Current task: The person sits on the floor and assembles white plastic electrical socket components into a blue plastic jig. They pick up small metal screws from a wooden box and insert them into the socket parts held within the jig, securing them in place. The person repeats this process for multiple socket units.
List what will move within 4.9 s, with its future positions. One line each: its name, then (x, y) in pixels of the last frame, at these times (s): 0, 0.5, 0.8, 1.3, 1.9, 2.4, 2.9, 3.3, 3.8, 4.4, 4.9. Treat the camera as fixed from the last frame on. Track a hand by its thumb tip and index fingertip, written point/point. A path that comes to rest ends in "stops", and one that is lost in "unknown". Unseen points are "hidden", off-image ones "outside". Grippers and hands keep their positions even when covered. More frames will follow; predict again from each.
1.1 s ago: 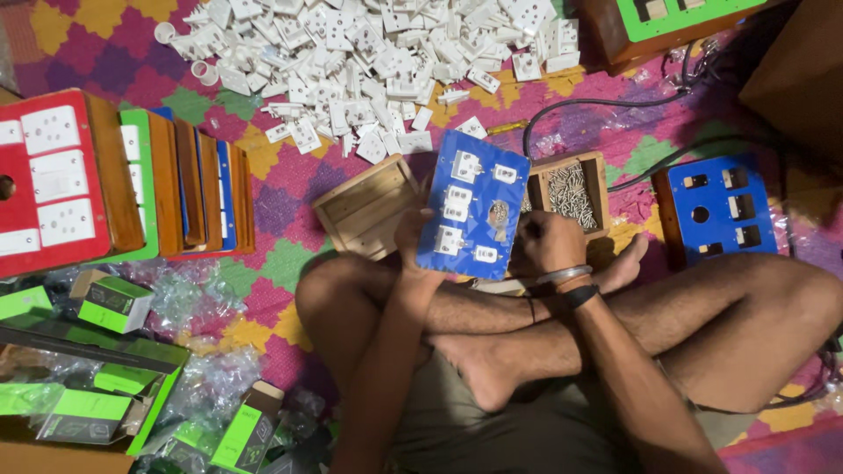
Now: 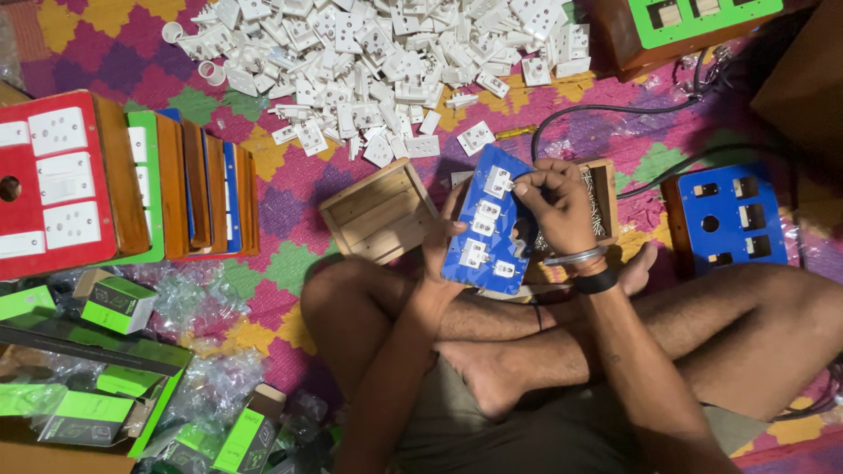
blue faceplate with white sockets: (490, 221) (487, 218) (488, 219) (486, 218) (469, 208) (489, 232) (496, 240) (498, 242) (497, 240) (503, 244) (505, 243)
left hand: (459, 225)/(483, 178) (447, 222)/(475, 175) (446, 223)/(471, 174) (442, 222)/(473, 188) (429, 216)/(444, 199) (465, 227)/(493, 182) (477, 234)/(504, 195) (480, 237)/(506, 196) (480, 237)/(504, 195) (488, 245)/(512, 199) (489, 245)/(513, 197)
right hand: (518, 191)/(520, 185) (514, 210)/(511, 193) (520, 217)/(513, 185) (525, 211)/(515, 188) (518, 238)/(516, 234) (542, 196)/(543, 189) (523, 201)/(524, 193) (525, 201)/(526, 197) (525, 201)/(528, 195) (538, 189)/(552, 190) (536, 192)/(552, 190)

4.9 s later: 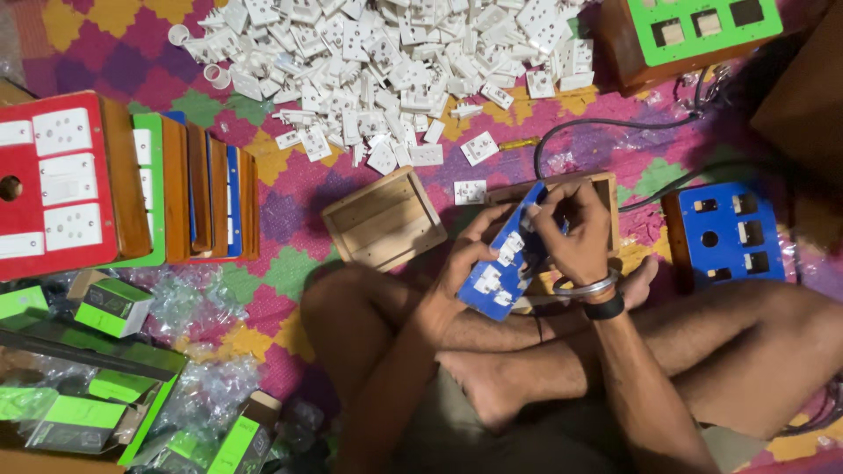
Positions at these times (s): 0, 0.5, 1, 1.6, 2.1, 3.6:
blue faceplate with white sockets: (506, 253) (415, 177) (385, 205) (378, 214) (381, 212) (33, 148)
shallow wooden switchboard base: (383, 220) (383, 220) hidden hidden hidden (69, 157)
left hand: (490, 254)/(514, 207) (433, 225)/(429, 170) (401, 251)/(416, 214) (395, 256)/(401, 181) (403, 263)/(385, 163) (24, 106)/outside
right hand: (537, 203)/(554, 201) (611, 180)/(617, 177) (563, 174)/(572, 171) (543, 171)/(549, 170) (535, 182)/(544, 182) (537, 194)/(545, 187)

